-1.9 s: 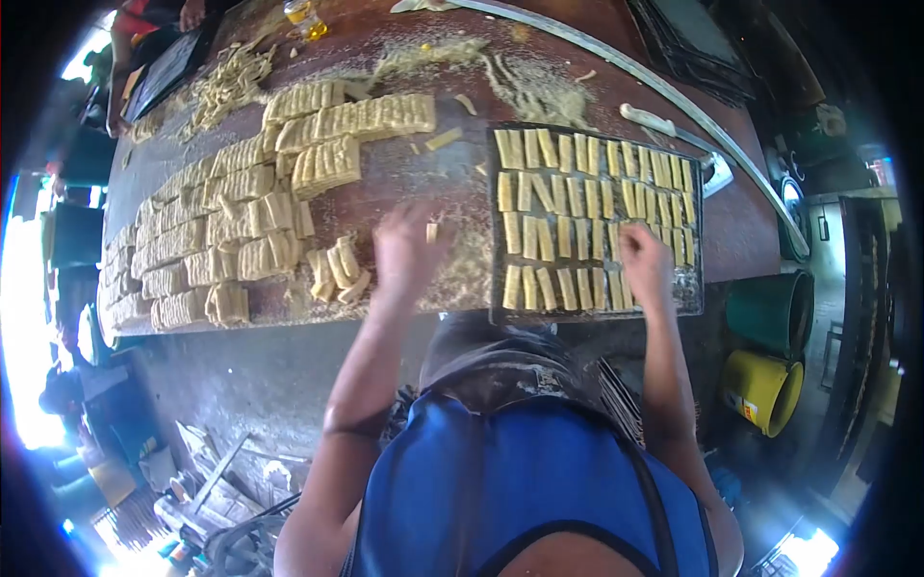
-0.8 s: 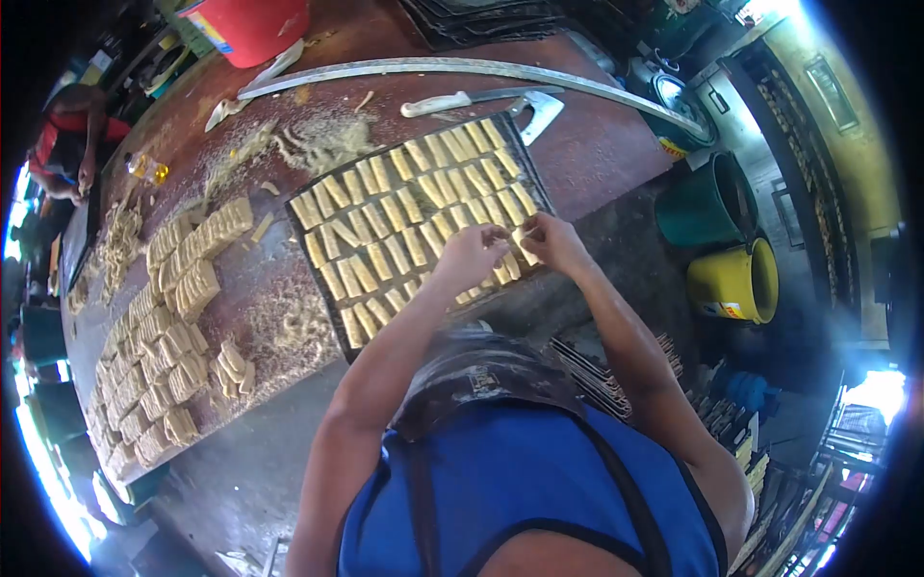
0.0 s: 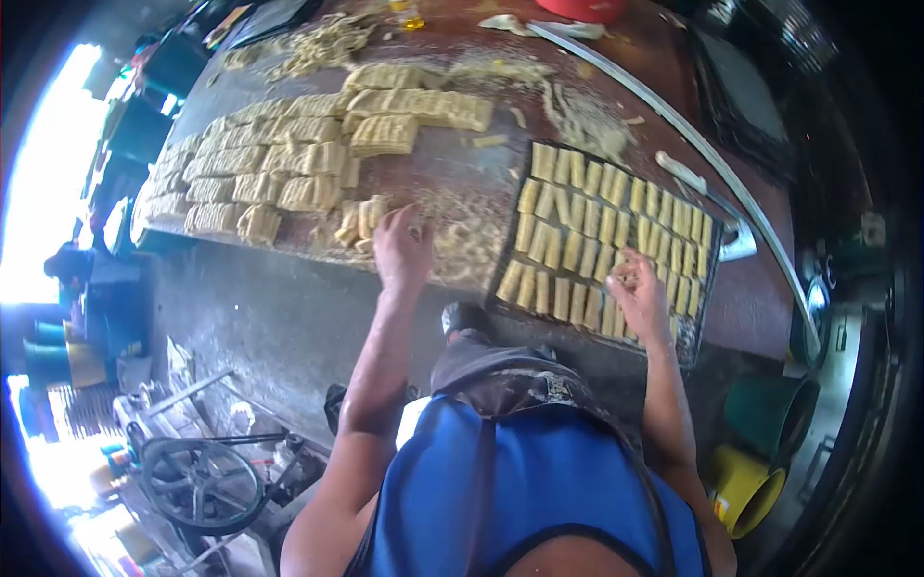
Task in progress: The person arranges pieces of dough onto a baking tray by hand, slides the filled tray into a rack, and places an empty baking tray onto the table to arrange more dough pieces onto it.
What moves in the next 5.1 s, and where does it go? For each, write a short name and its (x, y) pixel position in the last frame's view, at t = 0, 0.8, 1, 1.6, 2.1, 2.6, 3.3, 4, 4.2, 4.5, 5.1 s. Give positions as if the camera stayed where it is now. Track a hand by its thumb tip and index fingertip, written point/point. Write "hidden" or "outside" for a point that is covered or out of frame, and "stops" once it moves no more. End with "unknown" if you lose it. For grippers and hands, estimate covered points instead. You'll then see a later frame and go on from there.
dark metal baking tray: (609, 245) (609, 245) (609, 245) (609, 245) (624, 258) (604, 263) (585, 263) (588, 263) (587, 262) (578, 274) (588, 371)
left hand: (430, 223)/(417, 206) (369, 220)/(362, 207) (357, 216)/(352, 200) (662, 337)/(670, 320) (665, 302)/(665, 280) (506, 207)/(500, 207) (502, 206)/(493, 193) (498, 201)/(488, 201) (506, 193)/(494, 202) (504, 171)/(512, 181) (601, 173)/(602, 203)
right hand: (610, 280)/(622, 251) (374, 206)/(389, 198) (499, 191)/(496, 189) (691, 342)/(698, 332) (712, 347)/(711, 349) (702, 370)/(699, 371) (630, 255)/(639, 253) (707, 334)/(702, 352) (678, 357)/(663, 373) (645, 411)/(638, 406) (479, 560)/(493, 534)

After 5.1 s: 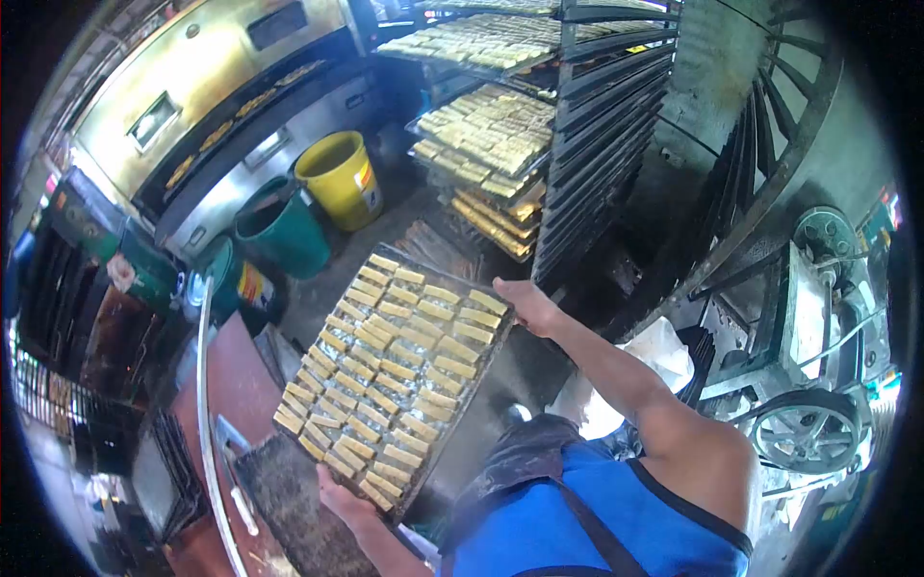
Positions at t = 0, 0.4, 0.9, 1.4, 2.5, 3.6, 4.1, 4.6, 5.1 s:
dark metal baking tray: (390, 375) (407, 414) (394, 331) (397, 351) (412, 318) (397, 299) (397, 313) (406, 282) (374, 294)
left hand: (318, 467)/(329, 455) (315, 433)/(327, 413) (313, 344)/(325, 327) (312, 364)/(316, 339) (307, 378)/(315, 354) (309, 356)/(307, 351) (304, 350)/(313, 347) (326, 324)/(341, 321) (299, 326)/(311, 326)
right hand: (494, 283)/(487, 295) (522, 299)/(499, 299) (525, 248)/(512, 242) (505, 278)/(490, 278) (487, 305)/(487, 279) (485, 307)/(486, 281) (486, 310)/(487, 284) (507, 277)/(511, 255) (469, 316)/(476, 289)

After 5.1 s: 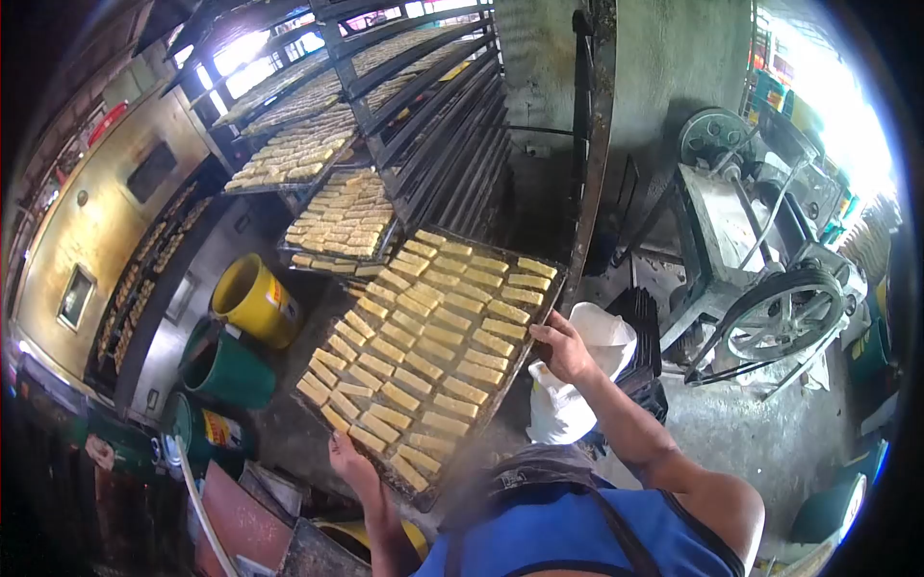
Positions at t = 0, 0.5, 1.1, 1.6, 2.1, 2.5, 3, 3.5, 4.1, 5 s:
dark metal baking tray: (430, 353) (457, 327) (479, 252) (505, 187) (512, 142) hidden hidden hidden hidden hidden
dough strip: hidden hidden hidden hidden hidden hidden (613, 538) (534, 575) outside outside
left hand: (336, 432)/(349, 428) (384, 406)/(391, 400) (450, 326)/(451, 323) (379, 480)/(383, 478) (519, 492)/(521, 495) (595, 473)/(595, 480) (631, 505)/(633, 511) (623, 537)/(626, 549) outside outside
right hand: (534, 330)/(524, 307) (555, 292)/(544, 283) (483, 338)/(472, 340) (520, 229)/(517, 235) (483, 232)/(483, 236) (480, 315)/(483, 317) (576, 529)/(570, 522) (528, 567)/(524, 569) outside outside

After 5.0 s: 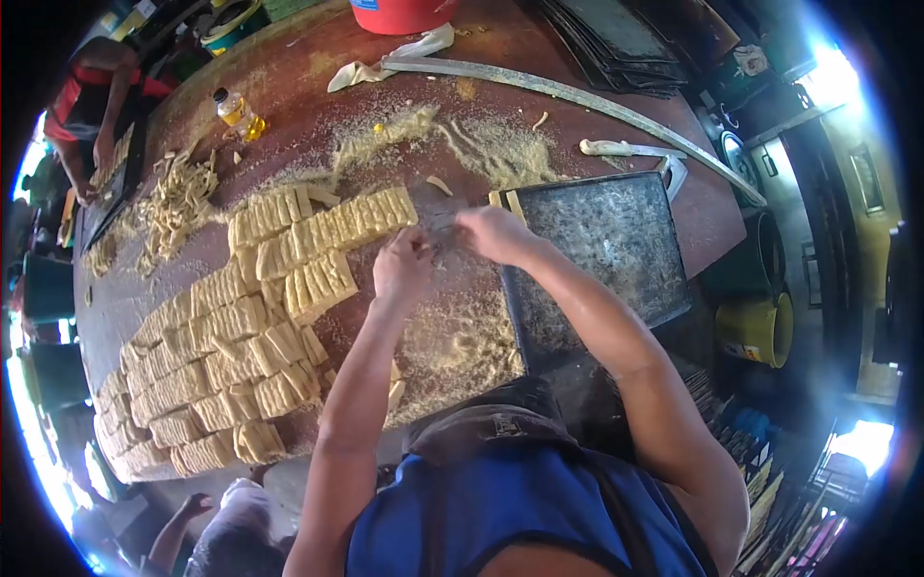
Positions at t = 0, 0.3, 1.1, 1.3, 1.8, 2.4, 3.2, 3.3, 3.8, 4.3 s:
dark metal baking tray: (599, 263) (599, 263) (599, 263) (599, 263) (599, 263) (599, 263) (599, 263) (586, 263) (545, 268) (546, 277)
dough strip: hidden (501, 211) (529, 205) stops
dough strip: hidden hidden hidden hidden hidden (514, 226) (531, 200) stops
dough strip: hidden hidden hidden hidden hidden (562, 215) (545, 201) stops
left hand: (428, 250)/(418, 236) (455, 232)/(446, 223) (532, 224)/(527, 201) (430, 265)/(417, 246) (366, 370)/(341, 364) (542, 201)/(536, 198) (548, 227)/(545, 208) (501, 268)/(494, 254) (422, 355)/(409, 333) (374, 388)/(359, 373)
right hand: (471, 238)/(468, 229) (515, 201)/(513, 198) (552, 203)/(552, 193) (569, 201)/(564, 196) (397, 367)/(390, 361) (578, 206)/(571, 203) (641, 183)/(642, 179) (667, 203)/(674, 204) (635, 235)/(645, 229) (372, 386)/(379, 367)

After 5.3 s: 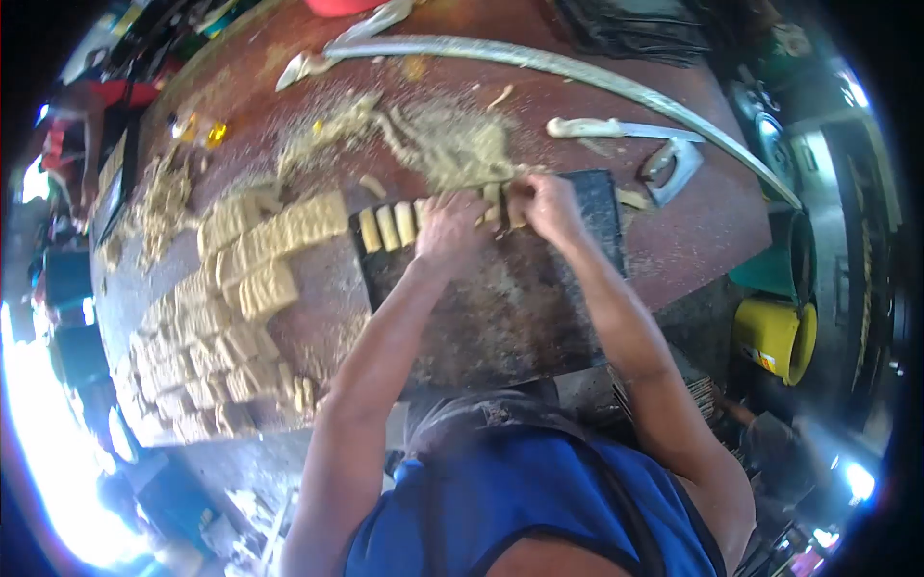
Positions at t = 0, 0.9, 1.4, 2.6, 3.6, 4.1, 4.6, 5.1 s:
dark metal baking tray: (494, 281) (494, 281) (494, 281) (512, 268) (489, 286) stops
dough strip: hidden hidden (280, 369) (532, 206) stops
dough strip: hidden (321, 407) (458, 264) (552, 206) stops
dough strip: hidden hidden hidden hidden (302, 336) (574, 216) (550, 206) (560, 205)
dough strip: hidden hidden (311, 399) (311, 399) (428, 293) (592, 211) (582, 209) (582, 209)
left hand: (492, 228)/(488, 200) (289, 398)/(282, 386) (296, 377)/(289, 359) (460, 260)/(454, 233) (306, 350)/(296, 327) (577, 207)/(570, 190) (551, 231)/(551, 206) (372, 257)/(364, 239)
right hand: (513, 194)/(516, 186) (318, 393)/(320, 385) (455, 277)/(469, 266) (612, 201)/(625, 190) (427, 298)/(436, 276) (594, 208)/(602, 201) (582, 201)/(583, 192) (497, 196)/(503, 182)

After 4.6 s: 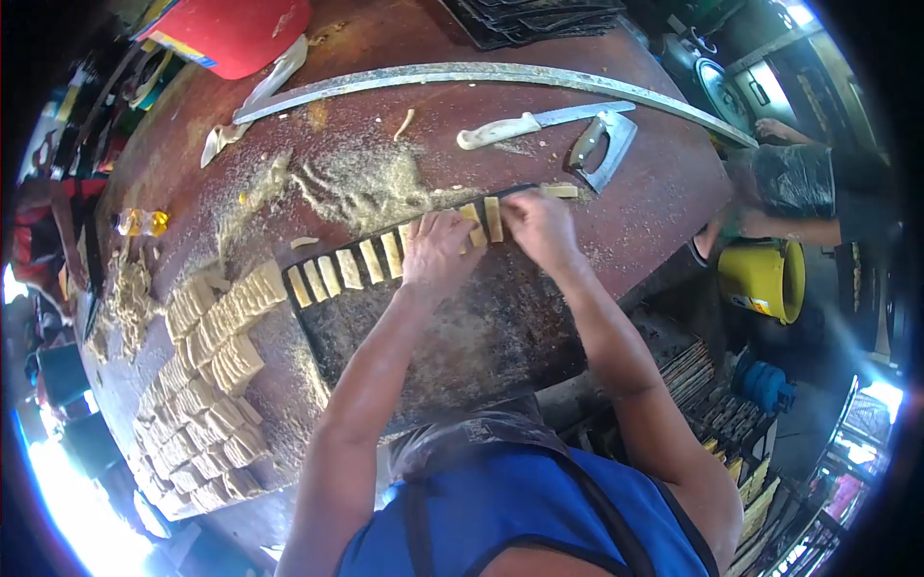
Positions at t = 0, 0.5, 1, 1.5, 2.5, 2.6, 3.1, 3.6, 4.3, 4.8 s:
dough strip: (474, 225) (484, 222) (494, 219) stops
dough strip: hidden (259, 292) (260, 290) (448, 224) (535, 210) stops
dough strip: hidden hidden hidden (247, 363) (315, 328) (315, 329) (315, 327) (311, 330) stops
dough strip: (560, 190) (560, 190) (560, 190) (560, 190) (560, 190) (560, 190) (568, 192) (330, 335) (324, 321) (324, 321)
block of sliced dough strips: (235, 362) (235, 362) (235, 362) (235, 362) (235, 362) (235, 362) (235, 362) (235, 362) (230, 368) (249, 379)
left hand: (478, 252)/(472, 227) (311, 320)/(300, 305) (222, 366)/(207, 349) (250, 360)/(244, 349) (313, 360)/(298, 338) (321, 357)/(306, 331) (321, 353)/(308, 325) (314, 361)/(297, 334) (246, 387)/(212, 356) (246, 399)/(217, 387)
right hand: (505, 212)/(505, 202) (411, 233)/(415, 217) (258, 291)/(272, 263) (451, 214)/(458, 191) (310, 322)/(315, 313) (336, 303)/(344, 294) (571, 194)/(580, 194) (330, 321)/(327, 306) (221, 350)/(239, 360) (257, 358)/(259, 337)

